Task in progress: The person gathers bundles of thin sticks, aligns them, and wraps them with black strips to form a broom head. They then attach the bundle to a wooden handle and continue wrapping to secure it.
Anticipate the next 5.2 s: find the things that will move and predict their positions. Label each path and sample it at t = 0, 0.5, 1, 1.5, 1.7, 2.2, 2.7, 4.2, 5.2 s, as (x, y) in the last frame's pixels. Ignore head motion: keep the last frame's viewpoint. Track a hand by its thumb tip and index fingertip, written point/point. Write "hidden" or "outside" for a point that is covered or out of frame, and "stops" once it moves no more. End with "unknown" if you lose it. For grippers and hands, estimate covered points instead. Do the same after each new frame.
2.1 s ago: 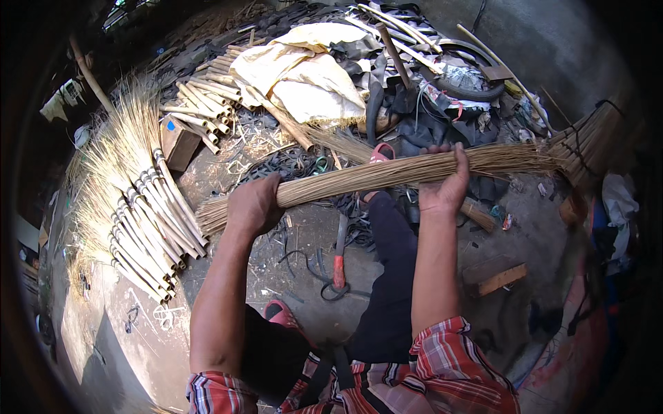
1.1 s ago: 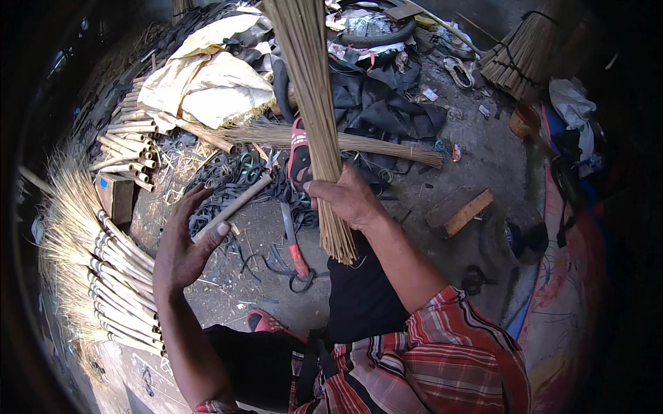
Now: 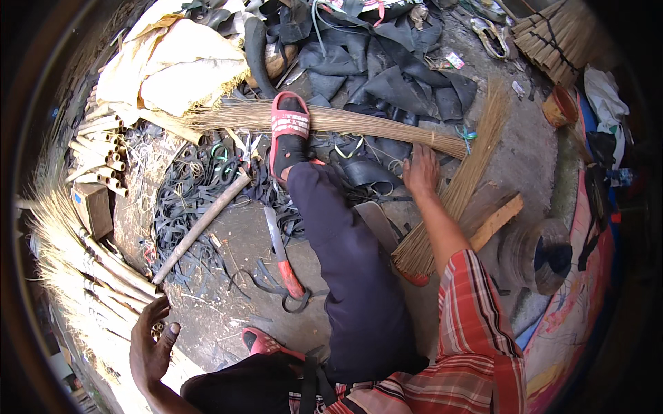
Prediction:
bundle of thin sticks: (337, 121) (330, 118) outside outside (30, 228) (96, 204) (251, 236) (434, 99) (427, 133)
teal plastic tie: (466, 135) (466, 135) (426, 160) (317, 230) (271, 322) (280, 337) stops
left hand: (181, 326)/(164, 300) (192, 329)/(170, 305) (193, 337)/(171, 311) outside/(45, 224) unknown
right hand: (407, 161)/(416, 140) (396, 143)/(400, 123) (413, 68)/(425, 59) (181, 169)/(207, 93) (191, 371)/(141, 273) (187, 336)/(173, 303) (371, 79)/(350, 92) (394, 175)/(400, 176) (428, 169)/(435, 167)

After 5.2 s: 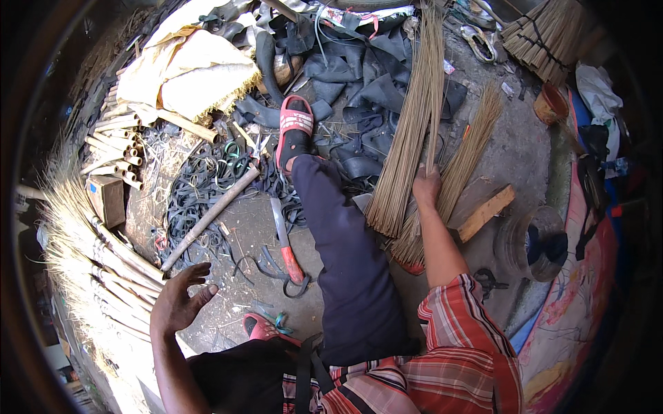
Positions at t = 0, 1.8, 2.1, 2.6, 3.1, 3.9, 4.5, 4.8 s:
handful of thin sticks: (435, 103) (113, 249) (110, 250) (120, 225) (149, 201) (143, 265) (123, 311) (117, 321)
left hand: (219, 291)/(206, 267) (111, 230)/(128, 253) (118, 235)/(140, 260) (150, 228)/(171, 259) (206, 210)/(235, 225) (201, 282)/(203, 280) (153, 297)/(167, 313) (145, 308)/(160, 325)
right hand: (420, 164)/(427, 163) (457, 185)/(459, 188) (460, 182)/(463, 182) (454, 187)/(455, 188) (246, 293)/(252, 233) (159, 317)/(139, 265) (421, 178)/(426, 180) (405, 183)/(412, 184)

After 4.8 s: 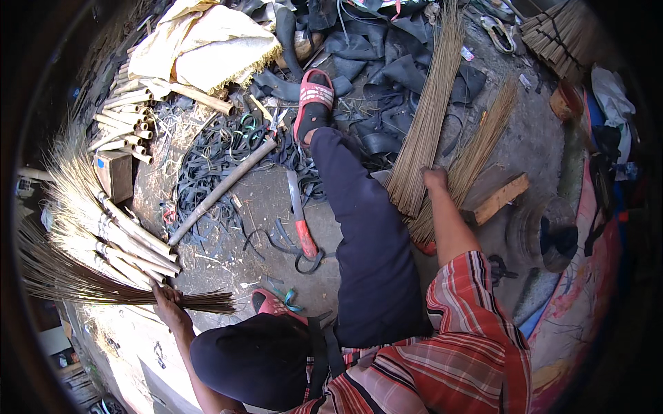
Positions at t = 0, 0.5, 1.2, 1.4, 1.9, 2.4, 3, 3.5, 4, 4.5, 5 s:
handful of thin sticks: (119, 295) (114, 291) (109, 290) (92, 264) (103, 263) (131, 285) (143, 299) (152, 283) (147, 316) (142, 310) (165, 277)
left hand: (149, 281)/(165, 299) (145, 278)/(163, 300) (131, 277)/(152, 293) (112, 264)/(150, 242) (149, 271)/(141, 266) (184, 285)/(168, 278) (163, 284)/(175, 288) (185, 277)/(197, 272) (156, 294)/(173, 303) (154, 290)/(172, 297) (225, 321)/(223, 318)
right hand: (422, 164)/(428, 165) (433, 152)/(442, 155) (428, 119)/(431, 120) (283, 153)/(289, 151) (108, 316)/(103, 273) (135, 318)/(133, 306) (216, 299)/(195, 264) (236, 310)/(239, 300) (194, 276)/(201, 262) (206, 228)/(201, 245) (247, 291)/(243, 284)

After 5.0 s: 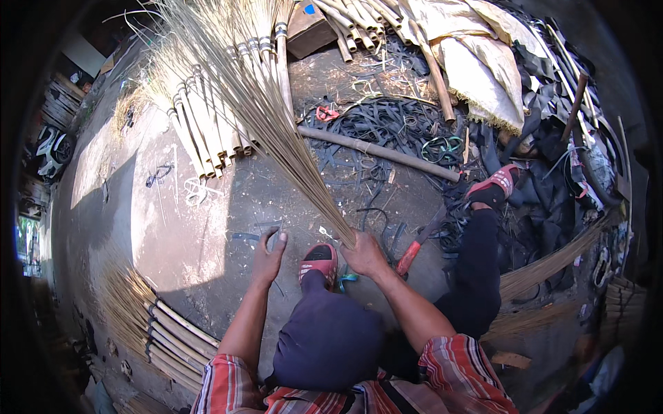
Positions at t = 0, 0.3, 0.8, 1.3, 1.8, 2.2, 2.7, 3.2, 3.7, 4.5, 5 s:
handful of thin sticks: (285, 150) (319, 163) (325, 163) (301, 130) (306, 129) (333, 159) (272, 171) (272, 174) (278, 163) (281, 165) (284, 167)
bamboo broom handle with bristle core: hidden (184, 323) (184, 319) (202, 195) (299, 161) (318, 206) (315, 209) (329, 211) hidden hidden hidden
left hand: (284, 238)/(274, 229) (230, 340)/(217, 350) (212, 321)/(218, 318) (289, 212)/(285, 208) (372, 249)/(372, 229) (257, 176)/(285, 166) (270, 183)/(297, 171) (319, 178)/(313, 175) (325, 178)/(318, 169) (323, 178)/(314, 168) (323, 178)/(318, 172)
right hand: (341, 245)/(339, 235) (360, 254)/(359, 246) (356, 255)/(358, 246) (347, 241)/(357, 224) (362, 225)/(369, 218) (379, 241)/(383, 235) (344, 230)/(358, 211) (347, 220)/(359, 198) (324, 199)/(326, 177) (318, 214)/(325, 190) (318, 225)/(316, 204)

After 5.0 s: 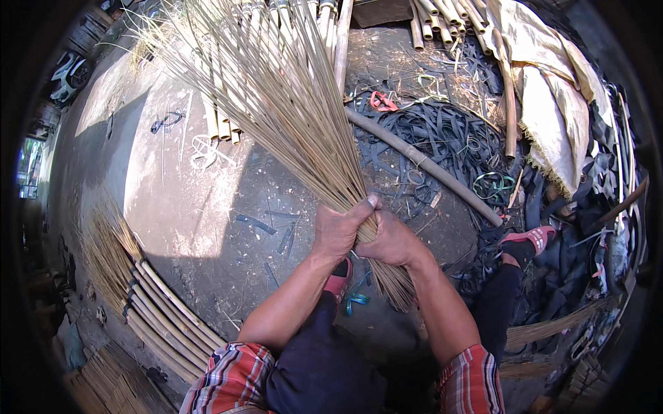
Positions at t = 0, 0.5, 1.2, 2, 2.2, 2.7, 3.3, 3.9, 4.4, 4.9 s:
handful of thin sticks: (323, 166) (333, 158) (335, 157) (332, 158) (337, 158) (336, 158) (332, 160) (278, 163) (308, 259) (312, 229)
bamboo broom handle with bristle core: hidden hidden hidden hidden hidden hidden hidden (451, 268) (503, 251) (455, 195)
left hand: (373, 199)/(366, 185) (376, 190)/(368, 182) (379, 194)/(371, 183) (378, 194)/(367, 180) (378, 195)/(369, 179) (376, 196)/(363, 176) (373, 190)/(362, 183) (288, 217)/(241, 179) (337, 283)/(327, 245) (337, 238)/(331, 215)
right hand: (350, 251)/(351, 220) (360, 238)/(360, 217) (357, 238)/(366, 214) (355, 234)/(363, 213) (361, 237)/(360, 216) (359, 231)/(363, 211) (353, 235)/(365, 205) (344, 212)/(357, 194) (368, 256)/(374, 249) (466, 237)/(471, 232)

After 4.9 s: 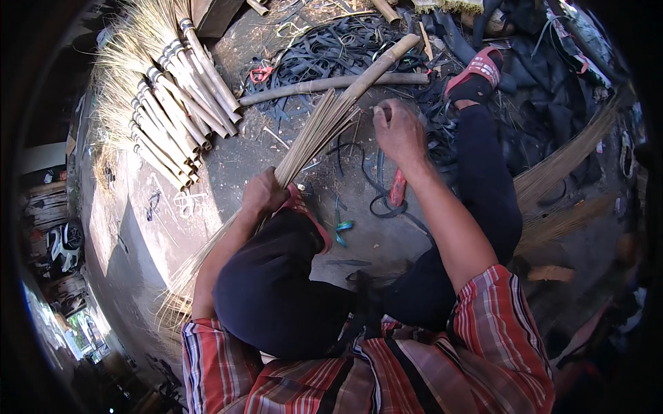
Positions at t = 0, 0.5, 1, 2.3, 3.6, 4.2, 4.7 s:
handful of thin sticks: (264, 197) (284, 199) (285, 194) (278, 212) (289, 209) (292, 214) (284, 214)
bamboo broom handle with bristle core: (357, 88) (374, 103) (369, 93) (361, 92) (381, 96) (391, 81) (371, 92)
black rubber strip: hidden hidden hidden (307, 178) (316, 181) (322, 192) (314, 171)
left hand: (286, 190)/(274, 177) (304, 195)/(295, 183) (299, 191)/(291, 181) (298, 189)/(294, 168) (314, 190)/(310, 176) (318, 189)/(321, 202) (323, 185)/(306, 174)
right hand: (374, 112)/(382, 105) (362, 167)/(372, 165) (422, 151)/(430, 145) (311, 184)/(313, 193) (304, 171)/(309, 176) (336, 192)/(336, 191) (315, 167)/(314, 160)

